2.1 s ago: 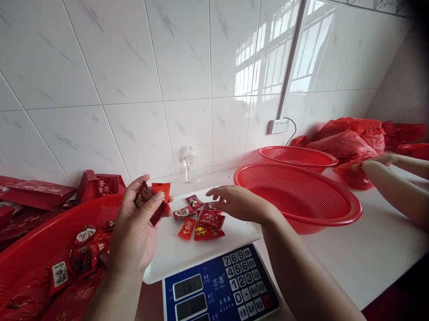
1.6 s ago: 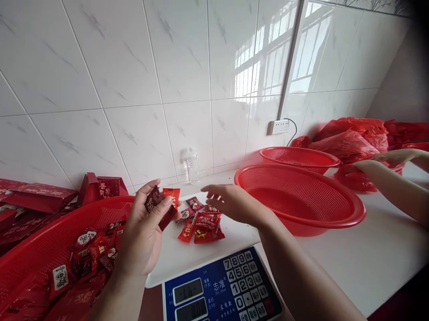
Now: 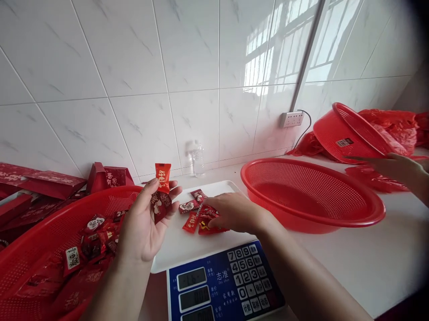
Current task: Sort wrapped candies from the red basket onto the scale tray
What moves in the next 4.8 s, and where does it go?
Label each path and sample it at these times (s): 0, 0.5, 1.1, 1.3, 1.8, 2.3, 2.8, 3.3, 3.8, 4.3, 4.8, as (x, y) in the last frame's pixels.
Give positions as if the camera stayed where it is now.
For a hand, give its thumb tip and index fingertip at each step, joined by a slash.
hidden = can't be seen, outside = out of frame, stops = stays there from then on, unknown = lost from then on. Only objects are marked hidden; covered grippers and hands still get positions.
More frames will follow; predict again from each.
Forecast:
orange-red candy with gold lettering: (163, 177) (169, 180) (151, 171) (144, 168) (118, 165) (119, 171) (120, 171) (124, 171) (126, 172) (126, 173) (120, 173)
dark maroon snack packet: (160, 203) (168, 209) (175, 208) (144, 209) (120, 215) (116, 228) (117, 227) (122, 227) (123, 230) (123, 231) (116, 234)
dark red snack packet with white print: (208, 212) (202, 204) (192, 197) (140, 181) (110, 183) (106, 194) (111, 193) (118, 194) (123, 196) (124, 198) (117, 202)
red snack packet with yellow picture: (210, 226) (210, 226) (210, 226) (210, 226) (209, 211) (231, 193) (309, 164) (328, 166) (314, 182) (293, 206) (293, 206)
small maroon candy: (199, 196) (199, 196) (199, 196) (199, 196) (199, 196) (199, 196) (199, 196) (199, 196) (199, 196) (199, 196) (184, 200)
small dark red candy: (218, 203) (218, 203) (218, 203) (218, 203) (218, 203) (218, 203) (218, 203) (218, 203) (218, 203) (204, 190) (212, 215)
left hand: (158, 182)/(162, 179) (170, 181)/(169, 177) (194, 190)/(195, 201) (130, 169)/(144, 175) (92, 166)/(114, 172) (81, 178)/(118, 181) (96, 176)/(122, 184) (100, 175)/(124, 186) (102, 179)/(127, 188) (102, 177)/(129, 189) (97, 179)/(126, 189)
right hand: (212, 222)/(205, 214) (201, 216)/(195, 195) (199, 202)/(191, 178) (202, 204)/(195, 180) (212, 215)/(203, 212) (233, 185)/(234, 188) (304, 164)/(310, 162) (325, 168)/(327, 168) (235, 197)/(230, 185) (204, 195)/(204, 188) (174, 219)/(176, 208)

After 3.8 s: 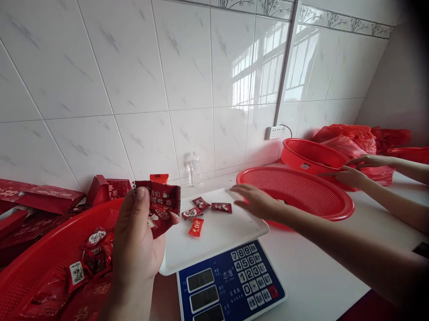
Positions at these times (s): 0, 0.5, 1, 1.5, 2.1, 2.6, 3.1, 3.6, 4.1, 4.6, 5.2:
orange-red candy with gold lettering: (159, 179) (160, 180) (157, 179) (162, 181) (168, 181) (172, 183) (180, 184) (188, 189) (189, 189) (189, 187) (195, 197)
dark maroon snack packet: (160, 223) (160, 224) (158, 224) (163, 225) (168, 227) (172, 227) (178, 224) (186, 226) (190, 225) (190, 221) (195, 217)
dark red snack packet with white print: (159, 197) (161, 198) (158, 200) (164, 200) (171, 202) (176, 204) (186, 204) (199, 210) (203, 212) (204, 198) (210, 194)
red snack packet with yellow picture: (295, 188) (281, 204) stops
small orange-red candy: (196, 227) (196, 227) (196, 227) (198, 214) (229, 215) (229, 215) (222, 220) hidden hidden hidden hidden
small dark candy with white label: (192, 214) (192, 214) (189, 217) (206, 204) (225, 191) hidden hidden hidden hidden hidden hidden
small maroon candy: (201, 203) (201, 203) (190, 207) hidden hidden hidden hidden hidden hidden hidden hidden
small dark red candy: (222, 207) (209, 196) (224, 209) (224, 209) (224, 209) (224, 209) hidden hidden hidden hidden hidden
left hand: (149, 184)/(156, 192) (150, 182)/(158, 193) (150, 183)/(157, 193) (153, 183)/(158, 195) (159, 184)/(161, 196) (164, 186)/(165, 199) (177, 188)/(178, 200) (189, 195)/(189, 206) (193, 193)/(197, 201) (192, 191)/(196, 201) (195, 190)/(197, 201)
right hand: (235, 202)/(229, 192) (205, 202)/(205, 195) (181, 226)/(181, 216) (189, 198)/(188, 199) (216, 183)/(216, 182) (259, 177)/(254, 175) (217, 222)/(211, 210) (229, 197)/(227, 199) (239, 186)/(236, 184) (194, 205)/(203, 220) (214, 180)/(219, 201)

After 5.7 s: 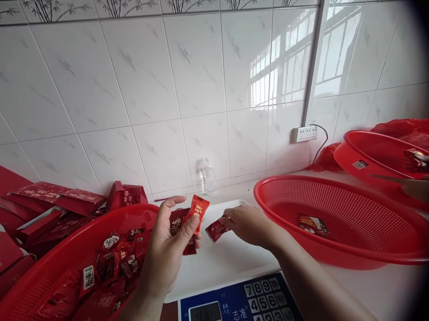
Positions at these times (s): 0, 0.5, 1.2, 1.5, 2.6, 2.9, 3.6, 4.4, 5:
orange-red candy with gold lettering: (197, 212) (212, 226) (215, 214) (211, 221) (207, 217) (213, 219) (212, 221) (211, 214) (208, 221)
dark maroon snack packet: (182, 230) (194, 248) (197, 248) (196, 249) (195, 246) (197, 248) (200, 255) (202, 255) (190, 244)
left hand: (200, 210)/(185, 200) (211, 222)/(205, 227) (206, 219)/(209, 234) (206, 221)/(206, 234) (211, 220)/(210, 229) (216, 222)/(214, 235) (205, 218)/(210, 237) (202, 216)/(212, 230) (203, 221)/(207, 230)
right hand: (222, 215)/(232, 230) (213, 214)/(219, 238) (211, 220)/(211, 232) (217, 203)/(210, 217) (211, 210)/(216, 218) (209, 217)/(215, 225) (207, 220)/(212, 228) (202, 224)/(208, 223) (196, 235)/(207, 238)

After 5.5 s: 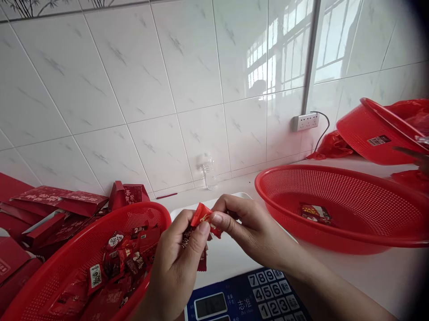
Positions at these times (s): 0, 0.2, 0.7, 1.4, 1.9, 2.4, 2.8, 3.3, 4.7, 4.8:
orange-red candy with gold lettering: (206, 219) (203, 215) (208, 234) (210, 229) (209, 228) (209, 232) (213, 233) (214, 229) (217, 244) (217, 244)
dark maroon snack packet: (198, 250) (197, 248) (194, 255) (195, 255) (199, 269) (203, 275) (205, 275) (204, 274) (195, 219) (195, 219)
left hand: (206, 218)/(211, 235) (197, 215)/(207, 224) (195, 214)/(199, 242) (194, 214)/(199, 242) (198, 218)/(214, 245) (205, 231)/(225, 254) (199, 221)/(217, 237) (206, 225)/(223, 245) (201, 212)/(187, 190) (201, 210)/(193, 194)
right hand: (203, 216)/(213, 230) (202, 225)/(209, 228) (204, 238)/(222, 245) (211, 217)/(226, 238) (218, 239)/(224, 260) (215, 242)/(227, 267) (211, 241)/(229, 267) (212, 231)/(227, 265) (209, 213)/(223, 231) (204, 223)/(210, 238)

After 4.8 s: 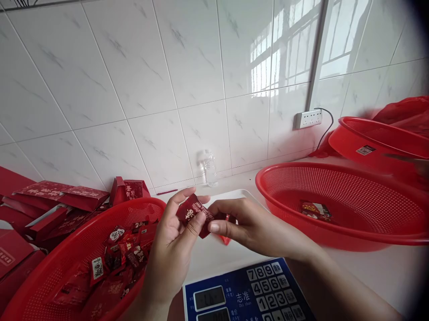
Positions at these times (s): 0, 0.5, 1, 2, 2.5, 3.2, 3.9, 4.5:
dark maroon snack packet: (195, 215) (213, 220) stops
brown packet with cream label: hidden hidden hidden hidden hidden hidden (206, 203) (231, 185)
left hand: (201, 205)/(193, 190) (180, 204)/(170, 189) (148, 239)/(149, 224) (125, 260)/(121, 261) (121, 287)/(121, 274) (128, 249)/(128, 243) (200, 208)/(179, 192) (193, 212)/(177, 191)
right hand: (204, 218)/(210, 233) (228, 205)/(229, 209) (225, 208)/(221, 201) (223, 218)/(217, 209) (220, 223)/(213, 215) (217, 225)/(211, 217) (201, 217)/(189, 198) (215, 193)/(219, 188)

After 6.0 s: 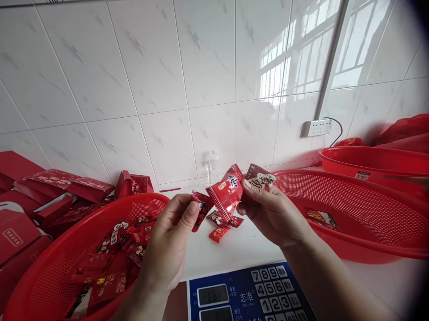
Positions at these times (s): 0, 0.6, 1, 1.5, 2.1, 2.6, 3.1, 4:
bright red packet with black character: (227, 192) (229, 184) (229, 186) (233, 184) (232, 186) (231, 186) (216, 205) (221, 206)
brown packet with cream label: (259, 179) (265, 175) (268, 177) (276, 175) (274, 176) (273, 176) (251, 194) (260, 199)
small red and black candy: (200, 209) (203, 205) (207, 217) (210, 219) (211, 215) (208, 224) (205, 232) (205, 232)
left hand: (199, 199)/(203, 206) (207, 208)/(191, 182) (203, 205)/(205, 198) (210, 208)/(209, 203) (217, 214)/(206, 198) (210, 220)/(221, 218) (200, 198)/(207, 199) (196, 200)/(208, 202)
right hand: (240, 179)/(237, 188) (244, 175)/(240, 180) (244, 179)/(242, 186) (248, 176)/(247, 186) (246, 177)/(244, 186) (245, 177)/(244, 187) (227, 197)/(219, 203) (233, 191)/(241, 209)

